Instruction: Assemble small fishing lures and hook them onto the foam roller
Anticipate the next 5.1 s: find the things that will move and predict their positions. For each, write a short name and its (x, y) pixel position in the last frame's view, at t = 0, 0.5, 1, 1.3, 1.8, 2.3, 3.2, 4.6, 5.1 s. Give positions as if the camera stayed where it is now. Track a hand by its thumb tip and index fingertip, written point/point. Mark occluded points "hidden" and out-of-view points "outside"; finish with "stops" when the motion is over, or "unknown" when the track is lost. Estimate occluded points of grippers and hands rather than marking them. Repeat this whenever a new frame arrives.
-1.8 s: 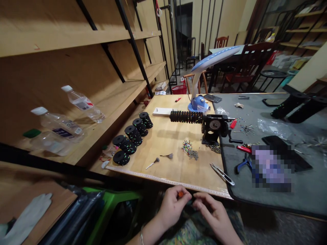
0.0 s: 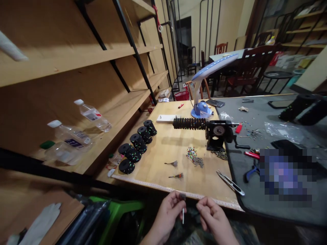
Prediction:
hook bundle with white stem: (183, 203) (192, 211) (194, 208) (190, 209) (187, 209) (188, 211) (191, 212) (177, 193) (187, 208)
left hand: (186, 199)/(183, 200) (197, 207)/(189, 214) (198, 209)/(191, 215) (200, 210)/(195, 213) (197, 209)/(193, 213) (196, 211)/(194, 213) (201, 215)/(197, 216) (182, 188)/(184, 190) (197, 207)/(196, 211)
right hand: (199, 202)/(199, 211) (197, 205)/(198, 212) (197, 204)/(199, 211) (198, 205)/(199, 212) (196, 212)/(199, 225) (196, 211)/(201, 223) (204, 203)/(205, 211) (202, 216)/(208, 223) (204, 212)/(206, 220)

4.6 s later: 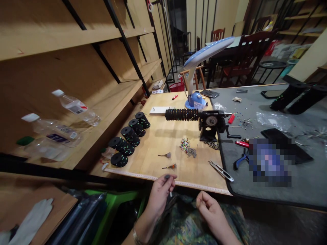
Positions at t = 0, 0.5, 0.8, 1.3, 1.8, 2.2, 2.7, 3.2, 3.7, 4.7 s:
hook bundle with white stem: (169, 182) (178, 196) (178, 191) (162, 175) (150, 164) (152, 162) stops
small metal swivel: hidden hidden hidden hidden hidden hidden hidden hidden (198, 187) (191, 189)
left hand: (175, 178)/(177, 179) (188, 194)/(187, 198) (187, 191)/(185, 197) unknown
right hand: (193, 202)/(199, 207) (195, 198)/(197, 205) (198, 196)/(194, 192) unknown

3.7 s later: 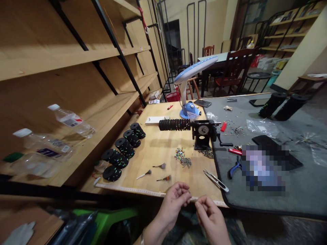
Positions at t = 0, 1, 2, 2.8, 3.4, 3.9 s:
small metal swivel: (193, 199) (186, 202) stops
right hand: (196, 202)/(197, 210) (187, 199)/(188, 209) stops

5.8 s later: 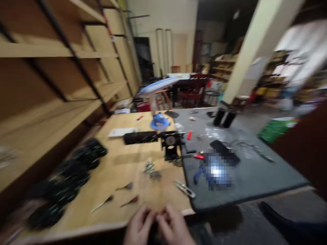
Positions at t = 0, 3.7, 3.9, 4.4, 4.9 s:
left hand: (156, 209)/(152, 220) (136, 213)/(138, 225) (140, 226)/(141, 240) (128, 228)/outside (127, 232)/outside

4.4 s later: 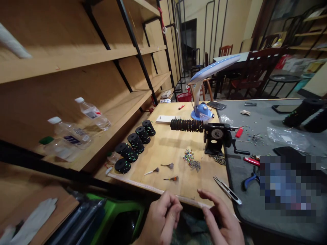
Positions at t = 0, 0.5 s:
right hand: (203, 210)/(200, 193) (181, 223)/(173, 217)

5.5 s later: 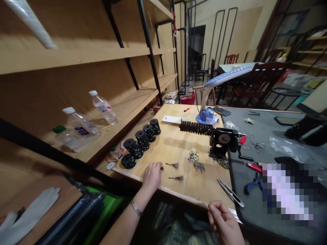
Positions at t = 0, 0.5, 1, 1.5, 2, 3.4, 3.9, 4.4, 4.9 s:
hook bundle with white stem: (161, 168) (186, 216) (193, 224) (193, 218) (193, 218) (189, 212) (190, 214) (192, 216) (191, 218)
left hand: (159, 170)/(164, 166) (190, 212)/(186, 213) (200, 220)/(195, 223) (202, 220)/(196, 222) (201, 216)/(196, 222) (199, 211)/(194, 219) (200, 214)/(195, 220) (201, 217)/(196, 222) (201, 225)/(198, 220)
right hand: (211, 203)/(211, 212) (202, 212)/(203, 221) (200, 215)/(201, 222) (201, 214)/(202, 222) (201, 215)/(201, 222) (198, 217)/(199, 230) (200, 215)/(199, 222) (204, 211)/(203, 220) (206, 213)/(206, 221)

